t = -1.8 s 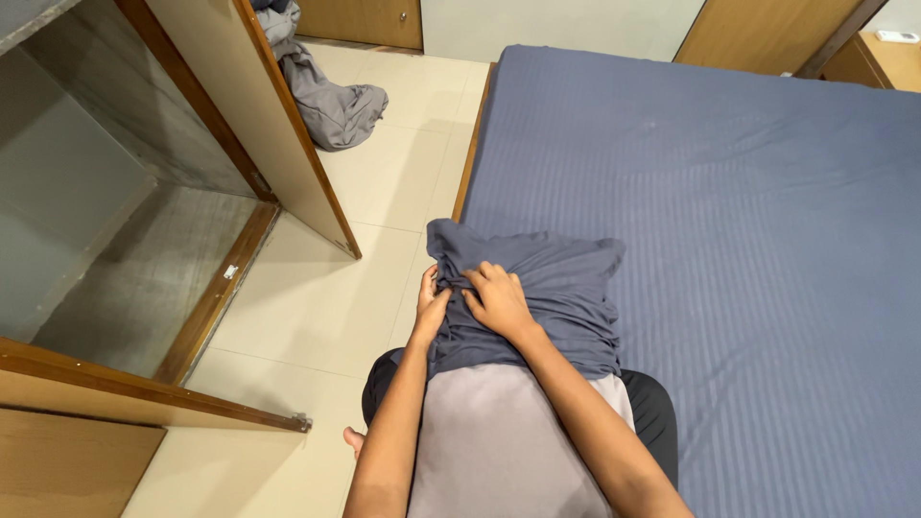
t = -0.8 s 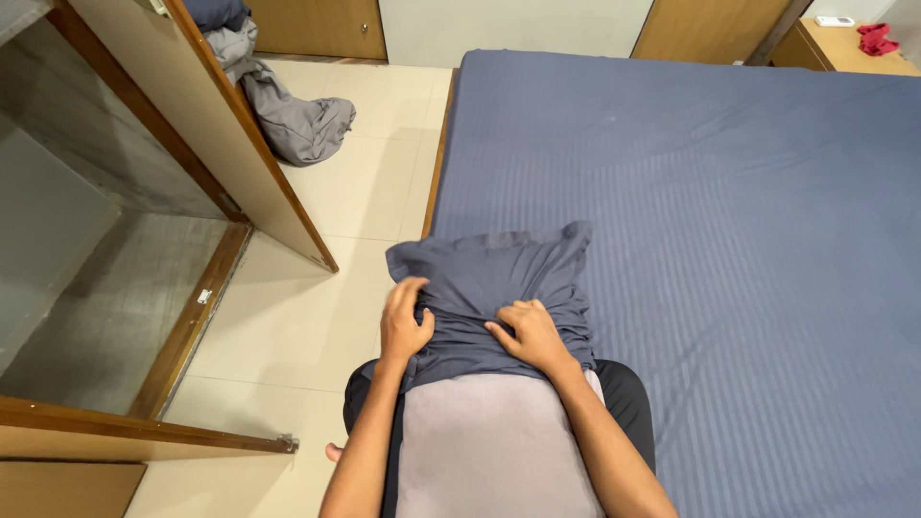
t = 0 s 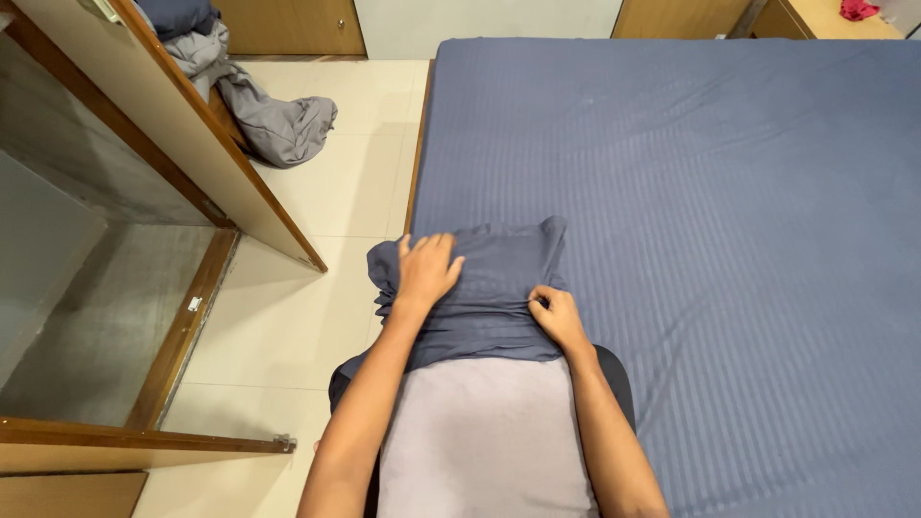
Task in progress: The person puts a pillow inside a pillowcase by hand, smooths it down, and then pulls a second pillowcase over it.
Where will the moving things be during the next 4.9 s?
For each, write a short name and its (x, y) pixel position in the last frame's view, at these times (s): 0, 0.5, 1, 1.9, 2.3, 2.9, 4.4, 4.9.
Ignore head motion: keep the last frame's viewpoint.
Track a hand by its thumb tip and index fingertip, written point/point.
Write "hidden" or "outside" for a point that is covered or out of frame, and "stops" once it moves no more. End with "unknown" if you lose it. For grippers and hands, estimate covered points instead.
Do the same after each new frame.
dark blue pillowcase: (475, 295) (479, 302) (485, 271) (478, 280) (480, 281) (468, 272) (465, 288) (458, 285)
light grey pillow: (481, 429) (494, 420) (494, 401) (494, 402) (498, 404) (478, 399) (470, 407) (467, 406)
left hand: (459, 259)/(449, 246) (495, 264)/(477, 245) (498, 219)/(492, 209) (482, 227)/(476, 223) (487, 230)/(479, 222) (408, 272)/(392, 265) (388, 305)/(392, 301) (401, 280)/(390, 265)
right hand: (535, 303)/(533, 302) (538, 308)/(537, 302) (555, 271)/(559, 269) (548, 312)/(549, 304) (546, 290)/(552, 282) (515, 304)/(515, 303) (433, 265)/(436, 239) (446, 265)/(445, 250)

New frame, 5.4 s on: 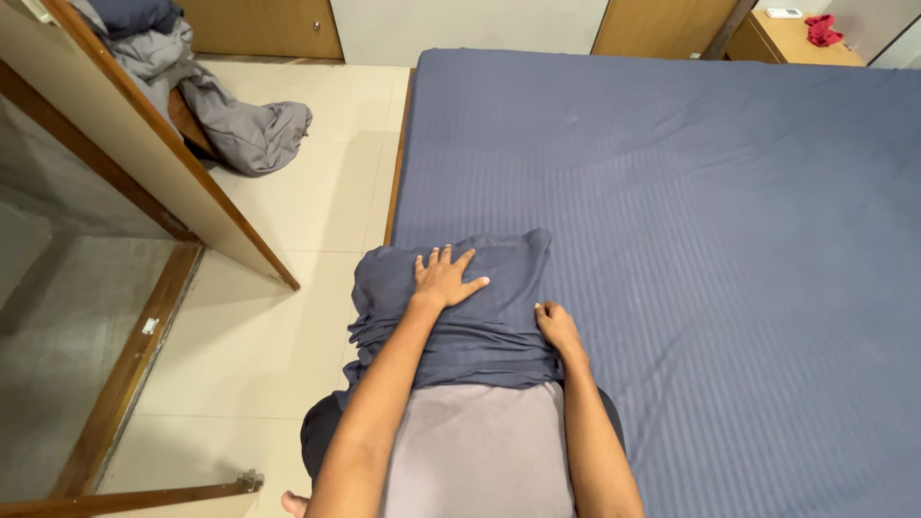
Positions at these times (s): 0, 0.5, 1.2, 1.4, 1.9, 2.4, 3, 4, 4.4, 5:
dark blue pillowcase: (458, 314) (464, 318) (468, 306) (467, 301) (452, 306) (473, 269) (460, 287) (468, 284) (472, 287) (472, 291)
light grey pillow: (472, 443) (480, 444) (475, 435) (462, 435) (462, 447) (473, 398) (465, 419) (488, 417) (489, 422) (491, 426)
left hand: (488, 282)/(469, 251) (504, 268)/(477, 247) (493, 253)/(481, 236) (471, 314)/(461, 283) (427, 362)/(406, 314) (408, 315)/(407, 284) (406, 355)/(407, 333) (515, 274)/(501, 264) (508, 275)/(492, 262) (517, 284)/(492, 258)
right hand: (539, 305)/(542, 308) (542, 318)/(543, 321) (545, 315)/(547, 320) (536, 305)/(541, 306) (521, 321)/(531, 318) (527, 293)/(539, 284) (499, 329)/(502, 302) (553, 353)/(546, 337) (559, 374)/(551, 360) (554, 367)/(543, 347)

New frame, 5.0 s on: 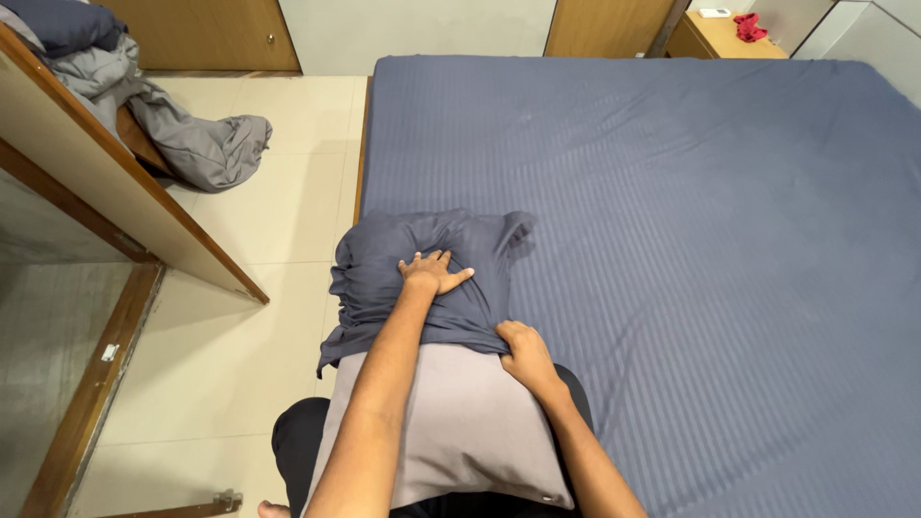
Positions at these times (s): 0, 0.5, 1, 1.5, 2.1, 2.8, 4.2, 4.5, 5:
light grey pillow: (455, 409) (452, 415) (440, 415) (434, 418) (426, 411) (428, 409) (446, 407) (440, 396) (437, 407)
left hand: (472, 271)/(448, 249) (456, 271)/(453, 270) (386, 305)/(377, 296) (381, 308)/(375, 319) (337, 297)/(337, 301) (330, 324)/(326, 310) (434, 296)/(431, 295) (434, 296)/(426, 291) (428, 292)/(423, 293)
right hand: (511, 346)/(499, 327) (506, 348)/(498, 331) (484, 342)/(479, 312) (390, 254)/(393, 228) (378, 228)/(398, 218) (416, 243)/(416, 226) (508, 298)/(519, 292) (502, 293)/(513, 287) (502, 295)/(506, 299)

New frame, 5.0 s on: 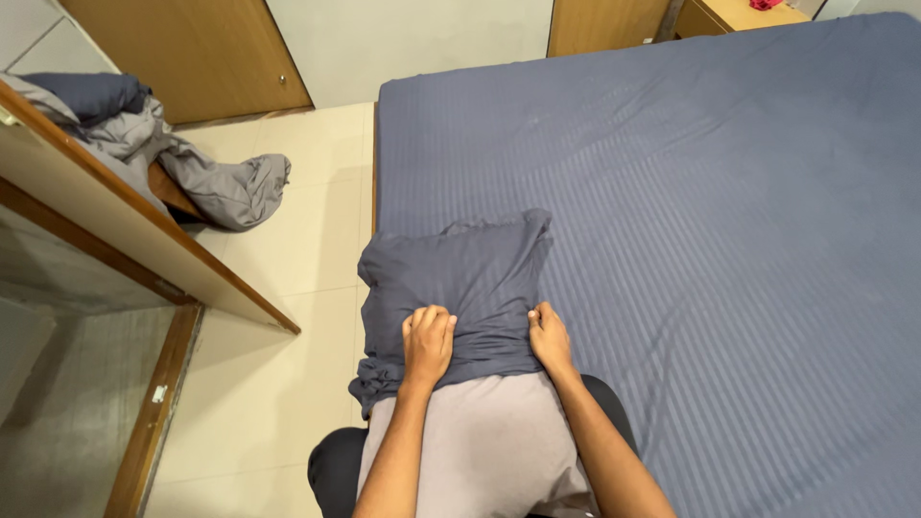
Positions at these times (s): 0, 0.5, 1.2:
left hand: (454, 318)/(450, 319) (457, 329)/(451, 332) (374, 335)/(374, 338)
right hand: (531, 310)/(536, 313) (531, 318)/(537, 322) (529, 321)/(539, 332)

